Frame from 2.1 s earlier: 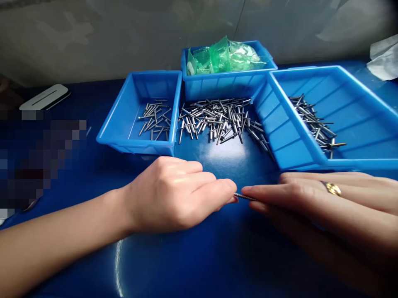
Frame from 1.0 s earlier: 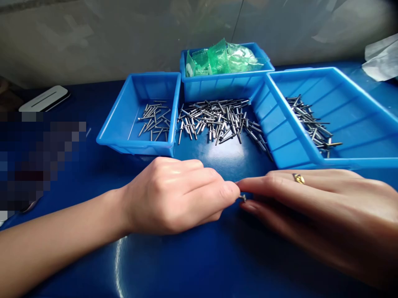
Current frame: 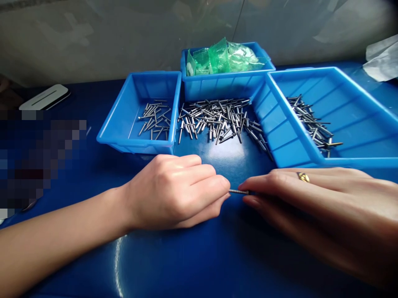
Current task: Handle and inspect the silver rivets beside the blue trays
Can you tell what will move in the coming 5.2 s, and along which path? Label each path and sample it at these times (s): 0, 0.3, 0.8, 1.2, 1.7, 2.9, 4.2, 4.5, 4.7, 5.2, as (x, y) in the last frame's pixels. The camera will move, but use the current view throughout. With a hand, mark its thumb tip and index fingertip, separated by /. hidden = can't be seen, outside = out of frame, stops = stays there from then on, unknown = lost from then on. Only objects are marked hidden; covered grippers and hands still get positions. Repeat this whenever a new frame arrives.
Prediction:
silver rivet: (238, 191) (237, 190) (239, 195) (241, 199) (237, 195) hidden (234, 188) (238, 187) (238, 189) (236, 192)
left hand: (224, 182)/(209, 192) (222, 182)/(209, 193) (231, 209)/(232, 211) (221, 187)/(206, 200) (217, 182)/(207, 198) (227, 186)/(217, 197) (229, 182)/(212, 194) (234, 187)/(232, 182) (236, 210)/(242, 203) (223, 183)/(210, 196)
right hand: (234, 205)/(237, 204) (251, 194)/(254, 217) (240, 197)/(251, 226) (258, 197)/(271, 230) (255, 202)/(272, 233) (250, 184)/(252, 214) (252, 191)/(258, 212) (251, 186)/(258, 216) (249, 192)/(256, 224) (255, 196)/(259, 223)

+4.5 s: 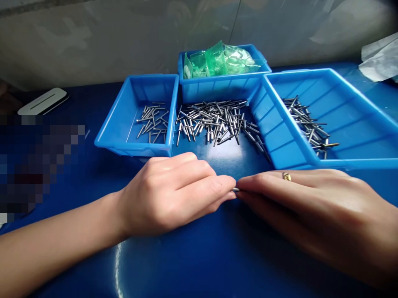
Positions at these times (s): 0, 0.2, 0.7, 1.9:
left hand: (231, 190)/(230, 184) (234, 212)/(240, 205) (221, 185)/(208, 198) (226, 196)/(225, 208)
right hand: (248, 188)/(255, 217) (246, 194)/(253, 226) (253, 198)/(256, 225) (236, 192)/(241, 218)

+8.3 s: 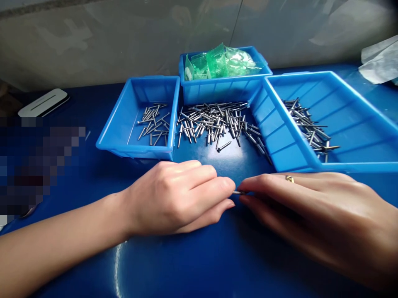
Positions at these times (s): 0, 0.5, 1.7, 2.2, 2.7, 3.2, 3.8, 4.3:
silver rivet: (237, 193) (247, 213) hidden (237, 201) (241, 203) (240, 203) (239, 204) (238, 200)
left hand: (230, 191)/(223, 193) (236, 204)/(223, 212) (230, 210)/(234, 212) (221, 190)/(210, 204) (222, 189)/(213, 200) (232, 206)/(231, 207) (227, 193)/(214, 201) (235, 199)/(219, 205)
right hand: (248, 193)/(255, 221) (242, 205)/(249, 235) (249, 203)/(253, 226) (253, 199)/(264, 229) (254, 206)/(278, 235) (250, 203)/(262, 234) (251, 209)/(272, 238) (233, 215)/(241, 220)

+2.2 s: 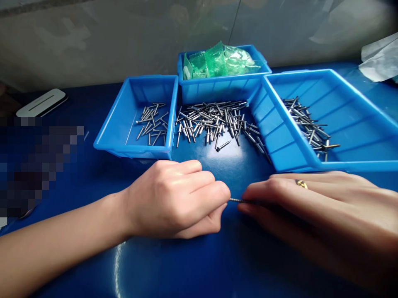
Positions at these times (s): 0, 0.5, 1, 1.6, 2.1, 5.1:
silver rivet: (223, 146) (223, 146) (223, 146) (223, 146) (223, 146) (224, 169)
left hand: (220, 190)/(210, 204) (221, 189)/(212, 200) (231, 206)/(230, 207) (226, 193)/(213, 201) (234, 199)/(218, 204) (209, 180)/(238, 172)
right hand: (253, 199)/(263, 228) (253, 206)/(277, 235) (249, 202)/(261, 234) (250, 208)/(271, 238) (232, 215)/(240, 220) unknown

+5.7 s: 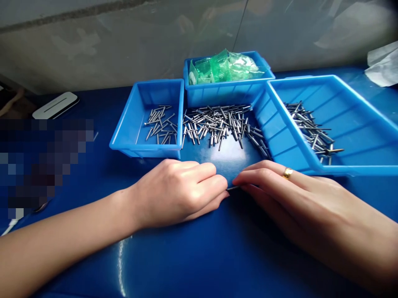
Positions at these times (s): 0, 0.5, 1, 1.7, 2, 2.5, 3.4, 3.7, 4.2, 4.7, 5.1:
silver rivet: (233, 188) (232, 189) (231, 184) (232, 189) (234, 188) (234, 189) (234, 192) (234, 192) (239, 198) (237, 200) (234, 197)
left hand: (226, 183)/(209, 192) (227, 184)/(212, 191) (230, 184)/(212, 193) (222, 184)/(212, 192) (228, 182)/(216, 189) (234, 197)/(228, 196) (227, 186)/(213, 192) (225, 185)/(212, 193) (236, 197)/(220, 200) (228, 191)/(212, 201) (226, 190)/(212, 199)
right hand: (263, 183)/(241, 199) (256, 186)/(234, 198) (247, 180)/(237, 193) (249, 183)/(250, 214) (249, 191)/(247, 214) (250, 193)/(247, 218) (254, 199)/(259, 224) (255, 196)/(257, 221) (260, 194)/(259, 227) (232, 210)/(238, 212) (257, 199)/(262, 231)

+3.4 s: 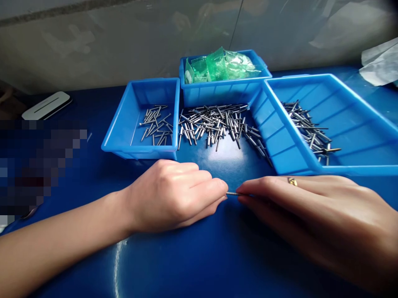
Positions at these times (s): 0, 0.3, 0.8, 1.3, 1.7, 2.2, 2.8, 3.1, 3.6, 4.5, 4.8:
silver rivet: (233, 194) (233, 194) (237, 200) (235, 202) (233, 199) (233, 200) (234, 202) (235, 203) (237, 200) (235, 196) (235, 197)
left hand: (225, 188)/(211, 194) (223, 187)/(210, 195) (235, 200)/(219, 202) (226, 194)/(210, 203) (224, 192)/(210, 201) (233, 202)/(226, 204) (226, 202)/(224, 208) (220, 193)/(208, 207) (224, 195)/(209, 204) (226, 192)/(215, 200) (229, 204)/(231, 206)
right hand: (253, 201)/(258, 227) (254, 199)/(256, 223) (259, 196)/(259, 230) (231, 213)/(236, 214) (256, 201)/(261, 234) (253, 200)/(247, 223) (252, 197)/(250, 225) (255, 201)/(262, 232) (253, 197)/(259, 226) (245, 201)/(240, 210) (233, 221)/(241, 209)

